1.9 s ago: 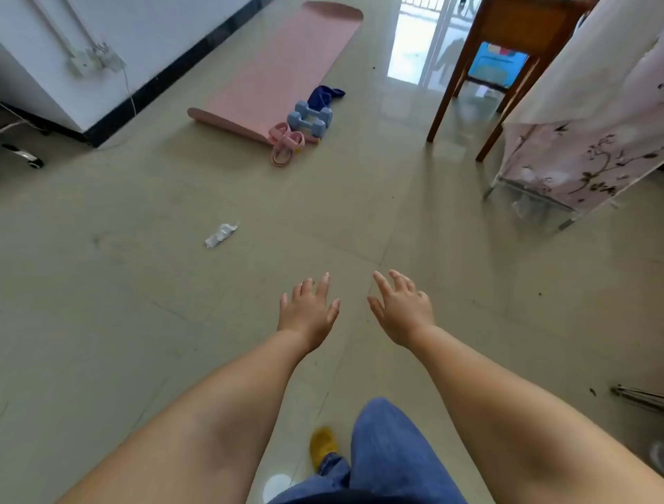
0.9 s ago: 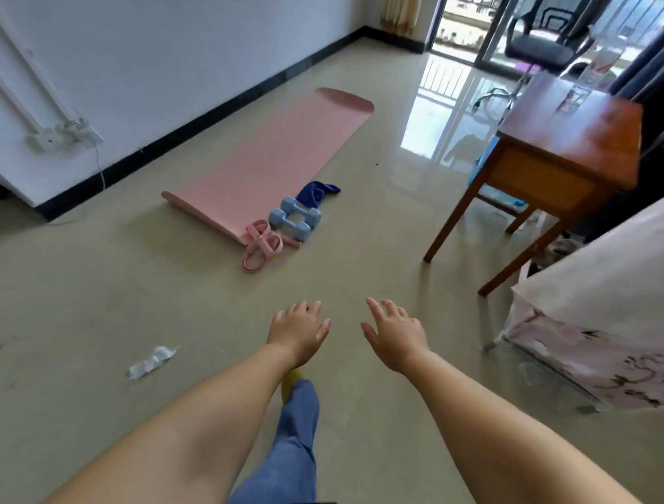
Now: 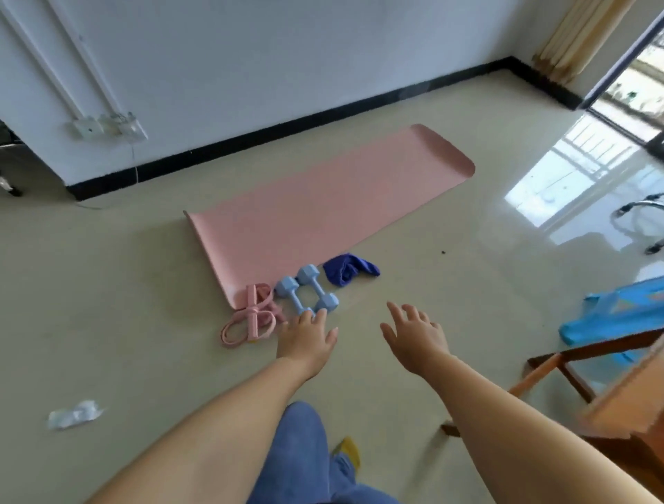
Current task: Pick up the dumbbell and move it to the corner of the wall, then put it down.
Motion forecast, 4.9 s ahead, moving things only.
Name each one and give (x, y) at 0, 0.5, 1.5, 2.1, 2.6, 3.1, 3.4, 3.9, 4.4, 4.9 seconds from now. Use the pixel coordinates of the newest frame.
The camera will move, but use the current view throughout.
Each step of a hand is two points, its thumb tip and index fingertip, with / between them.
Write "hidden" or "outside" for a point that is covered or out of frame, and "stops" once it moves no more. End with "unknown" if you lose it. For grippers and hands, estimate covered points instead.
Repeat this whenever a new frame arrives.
light blue dumbbell: (295, 299) (295, 299) (295, 302) (297, 301) (310, 285) (313, 256) (318, 248) (406, 193) (482, 140) (525, 91)
light blue dumbbell: (317, 288) (317, 288) (317, 287) (320, 287) (344, 257) (376, 231) (408, 225) (496, 215) (574, 176) (602, 120)
left hand: (334, 324)/(322, 310) (309, 236)/(297, 232) (299, 298)/(294, 303) (297, 292)/(299, 293) (308, 274)/(308, 274) (317, 242)/(317, 242) (327, 235)/(328, 235) (421, 190)/(421, 185) (495, 140)/(496, 136) (536, 92)/(536, 91)
right hand: (382, 320)/(389, 296) (354, 220)/(356, 207) (313, 288)/(316, 290) (311, 285)/(312, 284) (331, 256)/(332, 253) (360, 230)/(364, 224) (393, 222)/(396, 218) (482, 206)/(486, 203) (563, 169)/(565, 166) (592, 116)/(594, 113)

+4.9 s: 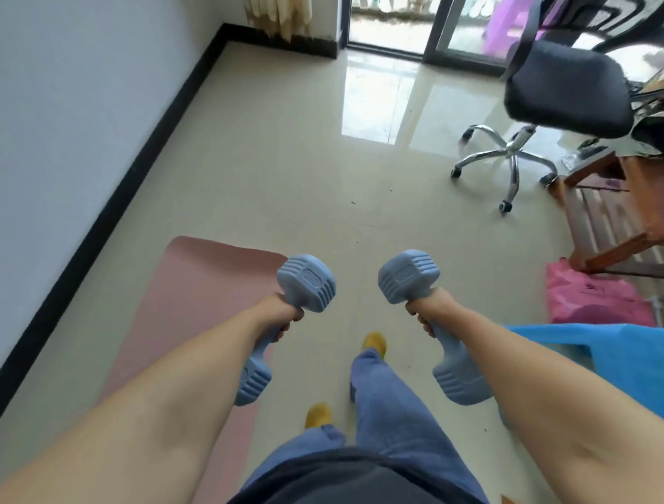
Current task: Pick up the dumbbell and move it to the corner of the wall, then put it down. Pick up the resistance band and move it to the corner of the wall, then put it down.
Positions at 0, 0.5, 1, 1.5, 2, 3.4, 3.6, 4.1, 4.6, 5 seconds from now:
light blue dumbbell: (275, 327) (279, 153) (255, 22) outside outside (309, 60) (311, 51) stops
light blue dumbbell: (437, 326) (408, 130) (344, 13) outside outside (329, 55) (329, 48) stops
left hand: (296, 318)/(294, 316) (291, 150)/(290, 150) (268, 25)/(266, 22) outside outside (314, 57)/(312, 59) (309, 49)/(305, 51) outside outside outside
right hand: (416, 312)/(417, 311) (393, 139)/(392, 134) (335, 26)/(336, 23) outside outside (328, 59)/(328, 58) (328, 46)/(334, 51) outside outside outside

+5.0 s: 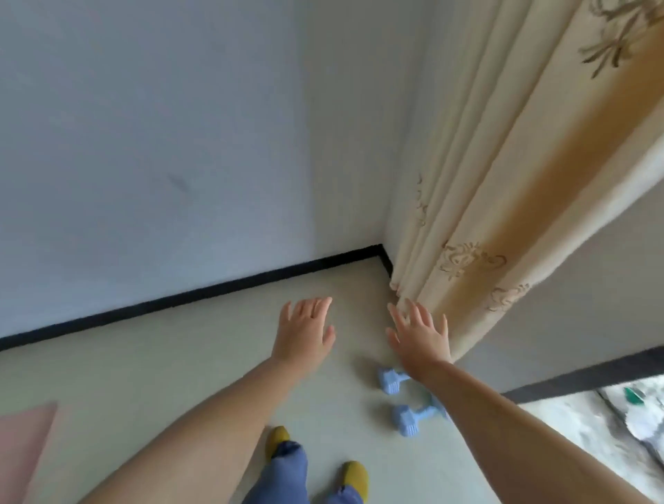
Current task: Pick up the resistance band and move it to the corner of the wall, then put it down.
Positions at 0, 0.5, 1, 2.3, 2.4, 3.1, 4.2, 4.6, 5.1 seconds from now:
left hand: (329, 328)/(324, 310) outside unknown
right hand: (390, 326)/(392, 301) outside/(74, 466) outside unknown

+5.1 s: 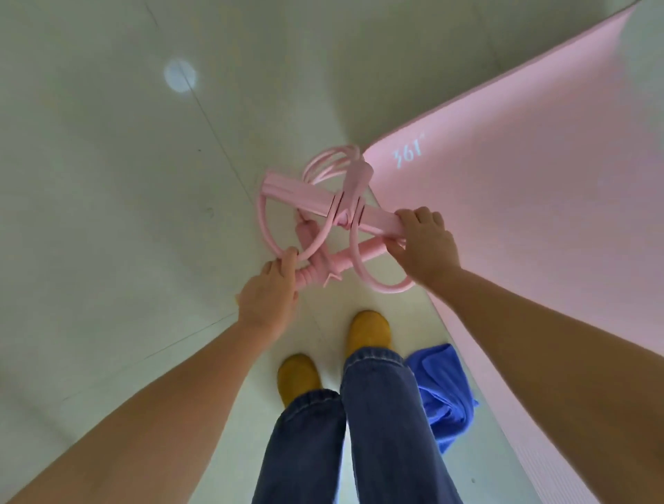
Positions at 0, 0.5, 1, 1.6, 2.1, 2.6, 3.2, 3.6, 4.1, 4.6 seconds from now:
pink pedal resistance band: (337, 220) hidden hidden hidden hidden hidden hidden hidden outside outside

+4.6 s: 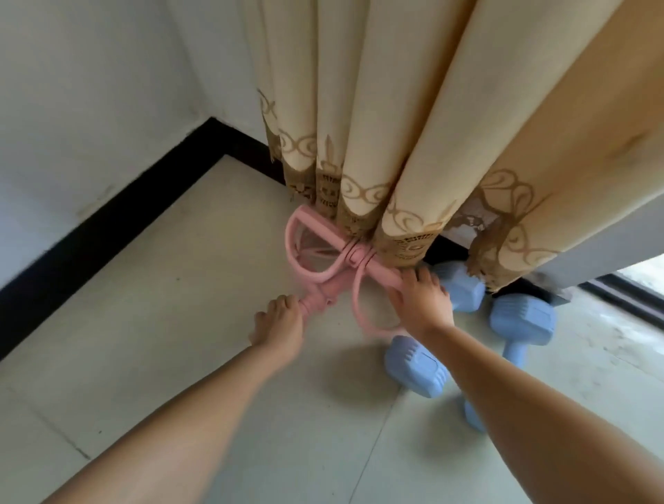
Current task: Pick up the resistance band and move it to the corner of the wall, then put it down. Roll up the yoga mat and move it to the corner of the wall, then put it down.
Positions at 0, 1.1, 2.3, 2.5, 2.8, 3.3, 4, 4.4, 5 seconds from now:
pink pedal resistance band: (344, 266) (350, 295) (350, 295) (350, 295) hidden hidden hidden hidden hidden
left hand: (291, 319)/(291, 308) (245, 254)/(232, 225) unknown
right hand: (391, 285)/(404, 272) (323, 239)/(334, 196) unknown

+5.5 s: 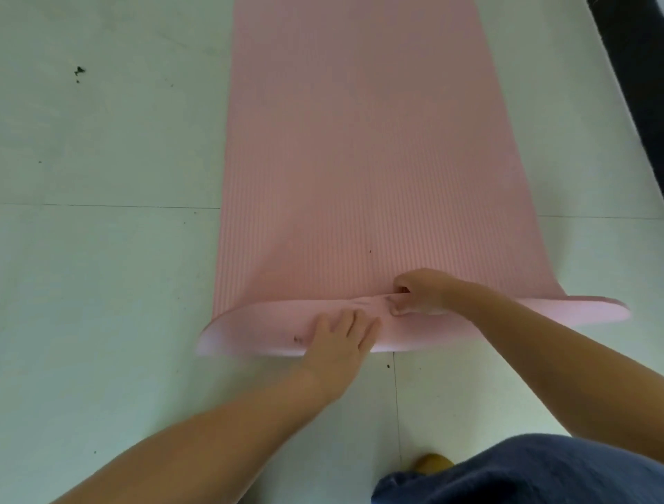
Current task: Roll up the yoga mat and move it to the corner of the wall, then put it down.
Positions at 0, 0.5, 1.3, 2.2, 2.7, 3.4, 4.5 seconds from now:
pink yoga mat: (373, 203) (375, 197) (371, 179) (366, 169) (363, 147) (354, 136) (349, 105)
left hand: (349, 350)/(370, 313) (358, 306)/(362, 311) (328, 261)/(342, 229) (338, 259)/(367, 220) (321, 222)/(340, 207) (322, 206)/(357, 164) (341, 162)/(345, 113)
right hand: (389, 306)/(401, 302) (391, 336)/(382, 297) (388, 263)/(403, 255) (414, 272)/(398, 227) (411, 227)/(405, 218) (405, 224)/(400, 178) (425, 131)/(404, 103)

